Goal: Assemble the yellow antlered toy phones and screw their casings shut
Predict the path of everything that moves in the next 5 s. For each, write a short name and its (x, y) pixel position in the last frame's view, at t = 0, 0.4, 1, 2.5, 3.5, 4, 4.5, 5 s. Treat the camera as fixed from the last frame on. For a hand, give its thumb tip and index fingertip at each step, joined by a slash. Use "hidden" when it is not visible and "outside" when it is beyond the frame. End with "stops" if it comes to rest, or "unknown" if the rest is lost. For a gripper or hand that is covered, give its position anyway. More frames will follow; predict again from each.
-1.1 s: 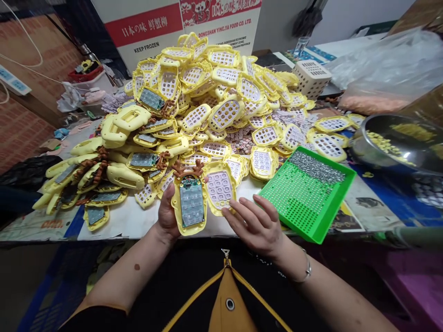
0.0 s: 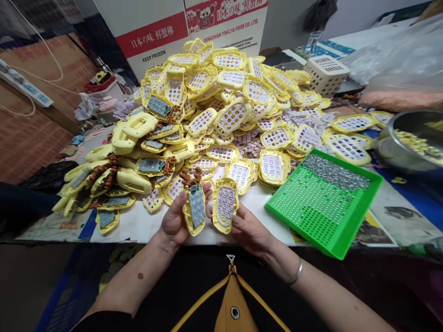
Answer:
yellow antlered phone back casing with circuit board: (196, 207) (203, 199) (207, 214) (210, 216) (222, 211) (226, 201) (224, 198) (203, 194)
yellow phone front casing with keypad: (225, 205) (211, 202) (202, 218) (213, 221) (222, 220) (226, 208) (224, 206) (201, 200)
left hand: (189, 192)/(203, 187) (212, 199)/(205, 185) (204, 206)/(211, 193) (221, 224)/(217, 197) (213, 207)/(213, 198) (226, 217)/(221, 198) (220, 204)/(218, 192) (193, 191)/(199, 182)
right hand: (230, 219)/(215, 198) (205, 228)/(207, 194) (215, 234)/(199, 214) (225, 218)/(213, 213) (229, 221)/(223, 207) (231, 209)/(217, 196) (226, 209)/(217, 197) (212, 217)/(215, 224)

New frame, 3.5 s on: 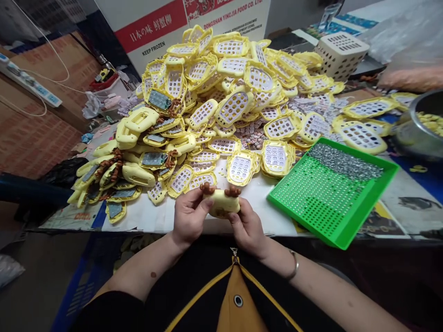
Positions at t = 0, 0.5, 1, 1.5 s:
yellow antlered phone back casing with circuit board: (221, 202) (226, 193) (224, 190) (202, 186)
yellow phone front casing with keypad: (221, 211) (226, 199) (224, 198) (200, 192)
left hand: (212, 198)/(213, 190) (225, 208)/(221, 190) (219, 195)/(218, 184) (192, 183)/(199, 175)
right hand: (229, 213)/(223, 199) (231, 200)/(218, 188) (225, 200)/(218, 190) (211, 207)/(215, 215)

